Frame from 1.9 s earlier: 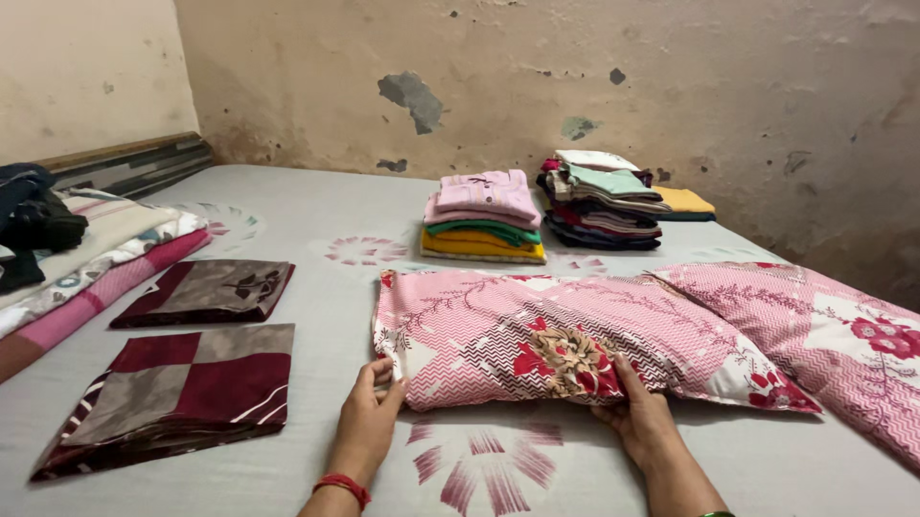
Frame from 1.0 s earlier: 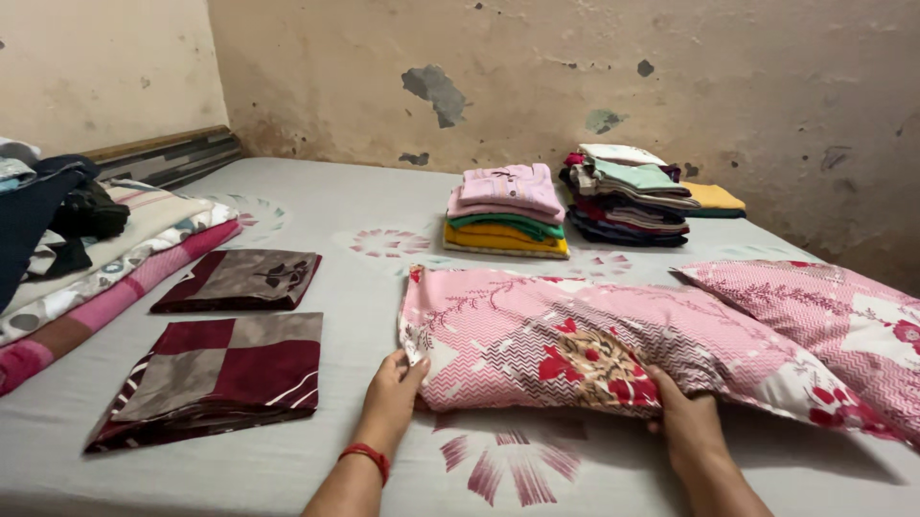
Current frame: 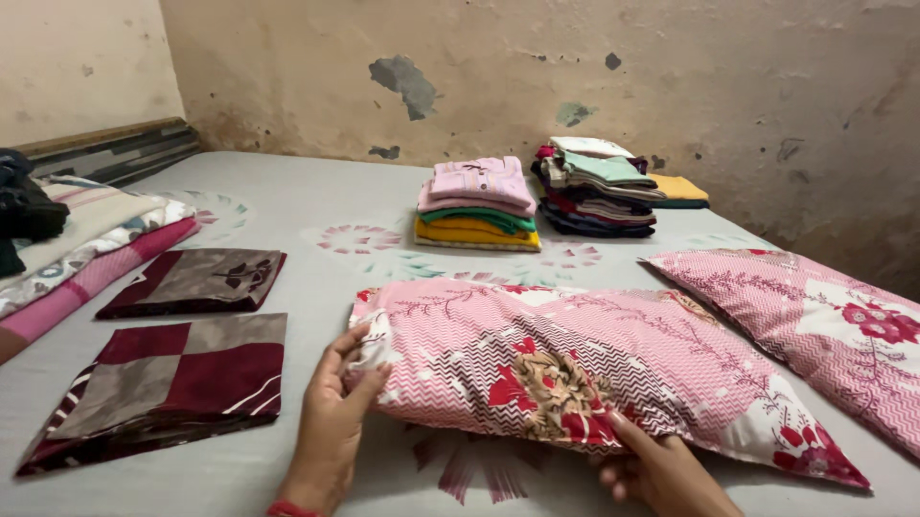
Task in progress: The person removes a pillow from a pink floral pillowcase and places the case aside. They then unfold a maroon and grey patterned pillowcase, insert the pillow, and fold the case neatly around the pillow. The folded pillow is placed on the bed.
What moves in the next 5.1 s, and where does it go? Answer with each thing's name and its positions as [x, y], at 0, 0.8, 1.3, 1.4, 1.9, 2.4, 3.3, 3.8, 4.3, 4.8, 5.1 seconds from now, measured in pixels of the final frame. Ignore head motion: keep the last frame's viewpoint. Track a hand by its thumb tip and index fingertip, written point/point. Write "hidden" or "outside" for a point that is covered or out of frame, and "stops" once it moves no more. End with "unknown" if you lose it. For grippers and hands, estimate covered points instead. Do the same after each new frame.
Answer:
pink floral pillowcase: [575, 366] [574, 362] [577, 356] [579, 344] [555, 373] [564, 373] [566, 374] [571, 367] [570, 371] [563, 365] [554, 376]
white pillow: hidden hidden hidden hidden hidden hidden [374, 408] [364, 391] [378, 402] [383, 410] [393, 411]
left hand: [386, 368]/[372, 329] [441, 381]/[399, 329] [414, 389]/[437, 348] [411, 354]/[435, 333] [354, 437]/[389, 393] [337, 386]/[329, 370] [380, 430]/[372, 371] [364, 417]/[359, 351] [363, 401]/[357, 367] [366, 344]/[370, 317] [372, 311]/[383, 298]
right hand: [621, 417]/[609, 443] [635, 400]/[653, 349] [706, 405]/[680, 350] [699, 399]/[681, 348] [704, 422]/[673, 390] [467, 380]/[459, 363] [411, 400]/[394, 389] [370, 461]/[374, 429] [417, 409]/[402, 379] [393, 380]/[373, 348] [374, 349]/[365, 333]

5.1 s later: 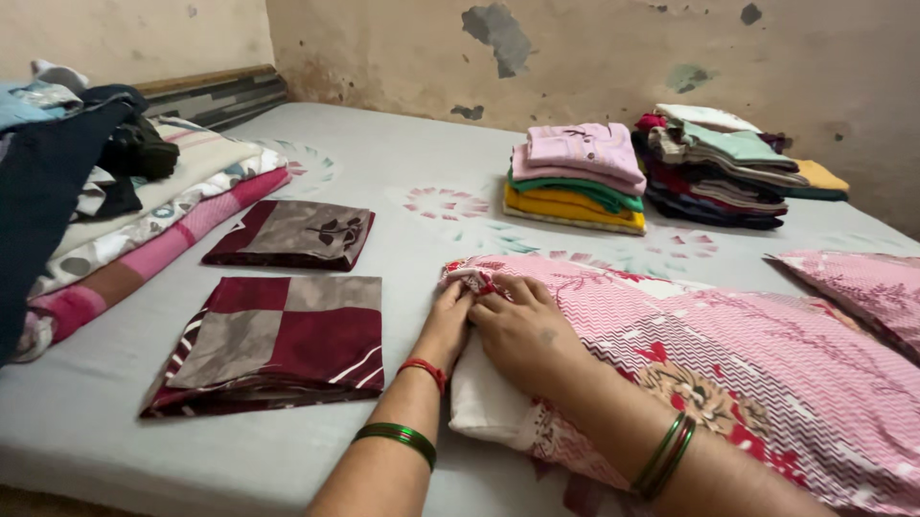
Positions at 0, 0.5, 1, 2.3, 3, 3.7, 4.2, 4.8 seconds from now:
pink floral pillowcase: [690, 385] [684, 355] [687, 338] [691, 344] [734, 358] [767, 389] [791, 397] [792, 394]
white pillow: [489, 395] [488, 375] [490, 339] [498, 327] [497, 346] [510, 344] [510, 338] [534, 345]
left hand: [473, 287]/[483, 275] [476, 297]/[473, 269] [482, 309]/[485, 261] [484, 288]/[481, 237] [495, 316]/[469, 284] [479, 445]/[519, 366] [466, 402]/[501, 353] [466, 400]/[492, 351]
right hand: [489, 331]/[478, 312] [485, 286]/[473, 271] [501, 244]/[505, 238] [540, 255]/[548, 256] [536, 394]/[530, 357] [568, 465]/[551, 405] [589, 454]/[569, 436] [651, 469]/[647, 454]

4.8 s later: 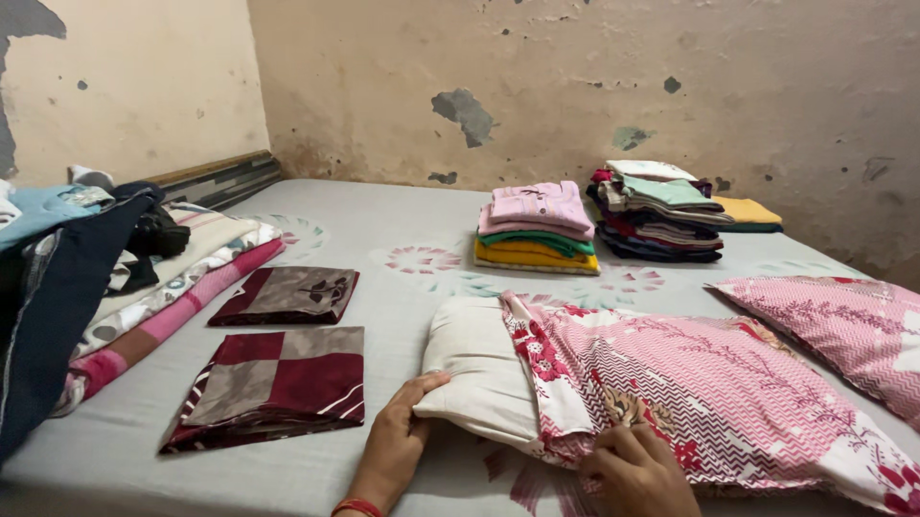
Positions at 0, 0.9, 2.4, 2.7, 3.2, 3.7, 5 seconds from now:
pink floral pillowcase: [697, 398] [704, 395] [740, 400] [736, 406] [728, 397] [701, 385] [700, 396]
white pillow: [482, 371] [497, 373] [524, 381] [512, 404] [503, 410] [488, 398] [487, 408]
left hand: [425, 423]/[445, 378] [427, 418]/[441, 383] [519, 375]/[506, 370] [498, 396]/[480, 398] [514, 309]/[518, 309] [488, 324]/[483, 314] [493, 304]/[475, 314]
right hand: [591, 476]/[585, 462] [598, 481]/[579, 455] [619, 356]/[614, 339] [623, 390]/[619, 385] [567, 322]/[568, 320] [502, 319]/[494, 311] [505, 322]/[503, 319]

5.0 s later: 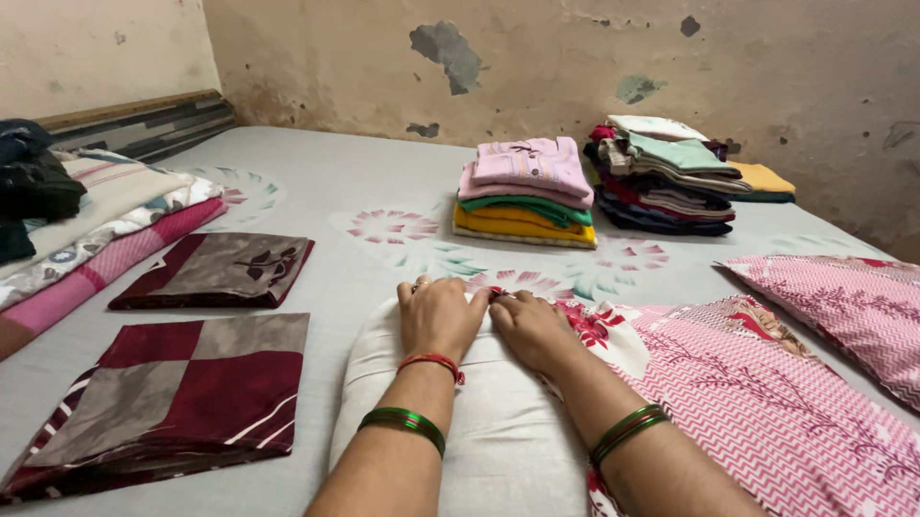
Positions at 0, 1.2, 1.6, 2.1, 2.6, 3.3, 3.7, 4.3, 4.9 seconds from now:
pink floral pillowcase: [733, 409] [753, 406] [771, 417] [799, 468] [802, 465] [792, 451] [766, 450] [757, 445] [775, 456]
white pillow: [474, 416] [493, 405] [488, 421] [496, 455] [489, 435] [487, 408] [475, 414] [479, 418] [481, 426]
left hand: [484, 290]/[461, 300] [472, 290]/[445, 279] [504, 372]/[497, 345] outside/[549, 437] [559, 509]/[564, 453] [506, 466]/[510, 428] outside/[565, 415] outside/[577, 427] outside/[575, 429]
right hand: [498, 310]/[495, 305] [607, 315]/[603, 315] [611, 366]/[608, 357] [661, 510]/[672, 499] outside outside/[636, 508] [697, 447]/[731, 414] [808, 467]/[837, 467] [699, 392]/[709, 393]

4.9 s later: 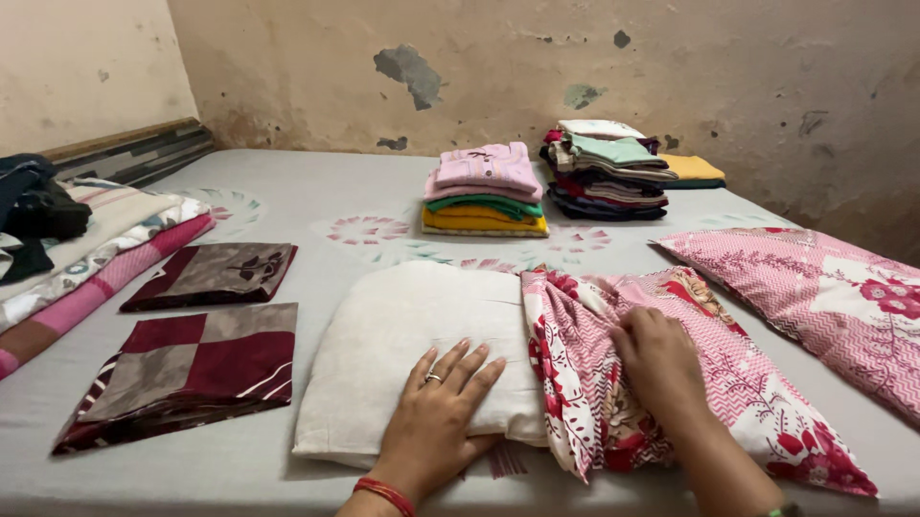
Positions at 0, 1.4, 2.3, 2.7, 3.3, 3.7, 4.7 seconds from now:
pink floral pillowcase: [668, 373] [676, 364] [697, 370] [686, 358] [674, 343] [675, 335] [660, 322]
white pillow: [428, 362] [445, 350] [447, 366] [442, 359] [442, 346] [440, 345] [445, 319]
left hand: [504, 433]/[501, 357] [473, 363]/[487, 334] [505, 356]/[493, 322] [511, 356]/[497, 316] [515, 308]/[496, 306] [511, 294]/[493, 267] [516, 270]/[495, 252]
right hand: [610, 330]/[621, 332] [615, 434]/[608, 417] [560, 324]/[557, 311] [554, 297]/[549, 285] [501, 279]/[506, 286] [513, 279]/[520, 278] [530, 252]/[547, 266]

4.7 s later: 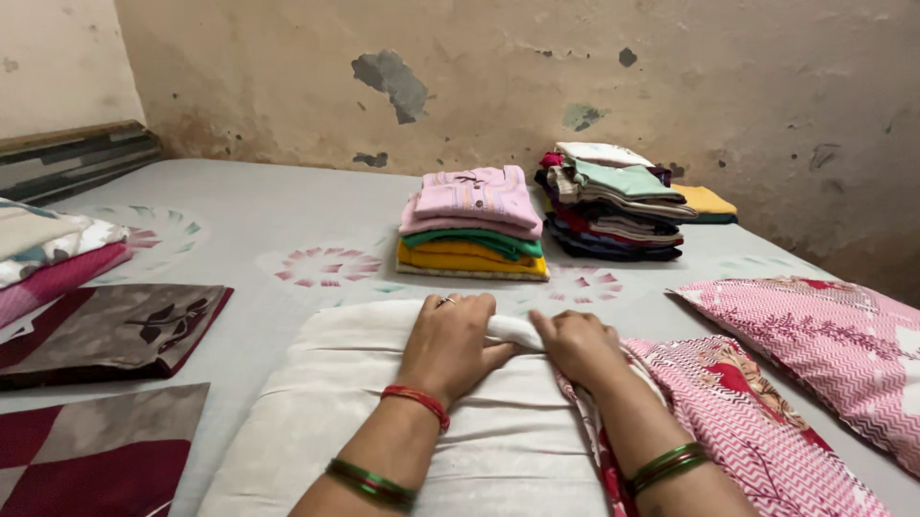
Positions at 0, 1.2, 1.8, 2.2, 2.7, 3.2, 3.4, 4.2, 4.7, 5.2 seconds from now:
pink floral pillowcase: [712, 428] outside outside outside [825, 514] outside outside [741, 494] [686, 474] [716, 467]
white pillow: [417, 419] [398, 499] [428, 498] outside [404, 516] outside outside [391, 454] [387, 446] [388, 433]
left hand: [518, 350]/[490, 323] [470, 439]/[457, 396] outside/[587, 447] outside outside outside outside [647, 422]/[602, 360] [623, 404]/[590, 365] [616, 394]/[590, 359]
right hand: [533, 314]/[552, 329] [616, 470]/[611, 469] outside outside outside outside [885, 504]/outside [804, 404]/[823, 384] [737, 388]/[740, 392] [807, 354]/[795, 358]

